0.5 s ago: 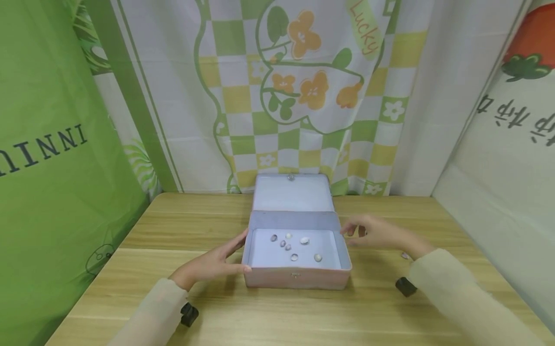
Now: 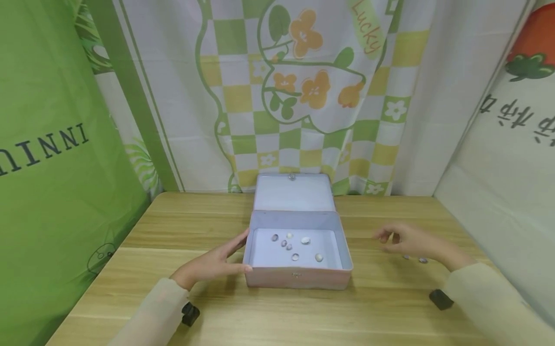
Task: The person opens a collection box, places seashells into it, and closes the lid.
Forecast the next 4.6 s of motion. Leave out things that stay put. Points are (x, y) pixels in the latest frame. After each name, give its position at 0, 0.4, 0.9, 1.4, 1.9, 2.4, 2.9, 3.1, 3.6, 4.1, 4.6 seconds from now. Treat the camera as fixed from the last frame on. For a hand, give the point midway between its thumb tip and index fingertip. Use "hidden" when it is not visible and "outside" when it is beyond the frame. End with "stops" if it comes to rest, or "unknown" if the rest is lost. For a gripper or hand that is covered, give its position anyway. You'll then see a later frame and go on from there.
small gray seashell: (406, 257) (406, 256) (406, 255) (406, 254) (404, 254) (394, 247) (381, 231) (373, 226) (340, 219) (300, 223) (275, 229)
right hand: (378, 243) (391, 247) (400, 253) (403, 254) (402, 254) (396, 247) (381, 233) (373, 227) (342, 221) (305, 224) (278, 231)

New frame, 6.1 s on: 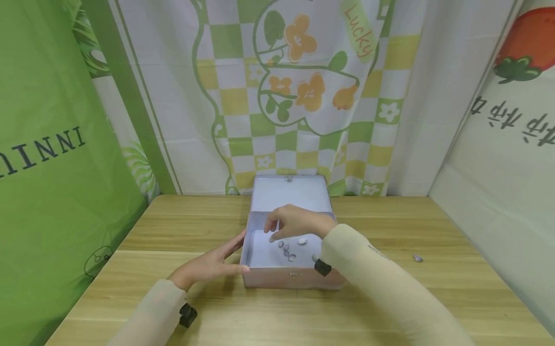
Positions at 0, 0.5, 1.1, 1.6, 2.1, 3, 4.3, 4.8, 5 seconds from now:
small white and purple seashell: (417, 258) (417, 258) (417, 258) (417, 258) (417, 258) (417, 258) (414, 255) (403, 248) (397, 240)
right hand: (273, 237) (291, 232) (334, 229) (375, 233) (410, 248) (416, 255) (414, 253) (403, 247) (397, 239)

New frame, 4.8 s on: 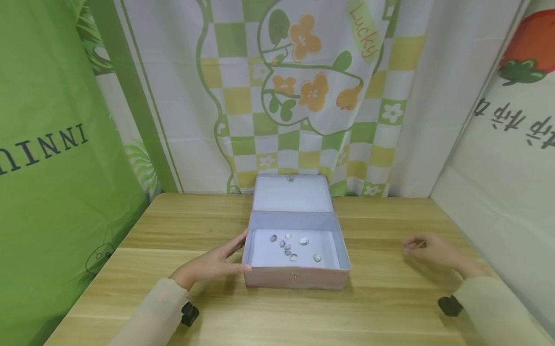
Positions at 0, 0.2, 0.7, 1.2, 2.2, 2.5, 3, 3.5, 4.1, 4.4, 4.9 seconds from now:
small white and purple seashell: (405, 249) (399, 241) (376, 229) (341, 223) (280, 230) (270, 234) (269, 240) (255, 250) stops
right hand: (405, 248) (398, 240) (375, 228) (341, 222) (282, 231) (274, 236) (274, 241) (275, 240) (288, 233) (292, 231) (297, 226)

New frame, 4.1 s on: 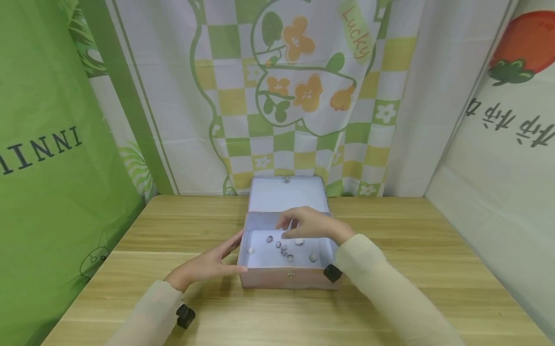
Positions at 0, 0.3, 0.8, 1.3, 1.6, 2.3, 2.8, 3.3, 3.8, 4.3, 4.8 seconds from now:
pink tin box with hinged lid: (290, 236) (290, 236) (290, 236) (290, 236) (290, 236) (290, 236) (290, 237) (290, 233) (290, 229) stops
right hand: (284, 233) (287, 231) (292, 226) (315, 215) (330, 208) (332, 207) (329, 208) (330, 206) stops

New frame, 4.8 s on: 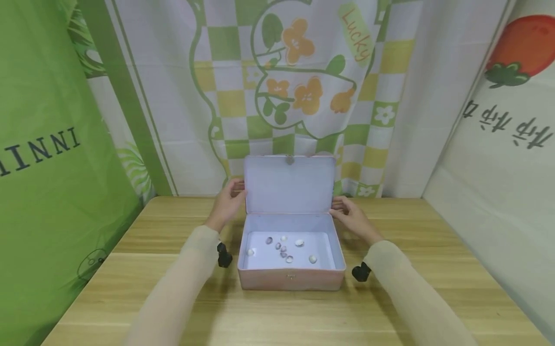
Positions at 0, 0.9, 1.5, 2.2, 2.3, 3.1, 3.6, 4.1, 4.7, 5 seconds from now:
pink tin box with hinged lid: (290, 227) (291, 229) (291, 233) (291, 242) (291, 243) (290, 248) stops
left hand: (251, 185) (248, 178) (248, 186) (247, 202) (247, 204) (248, 218) (246, 226) (249, 231) (250, 240) (251, 243)
right hand: (332, 204) (334, 206) (336, 212) (310, 220) (307, 220) (292, 244) (295, 262) (294, 272) (293, 284) (294, 287)

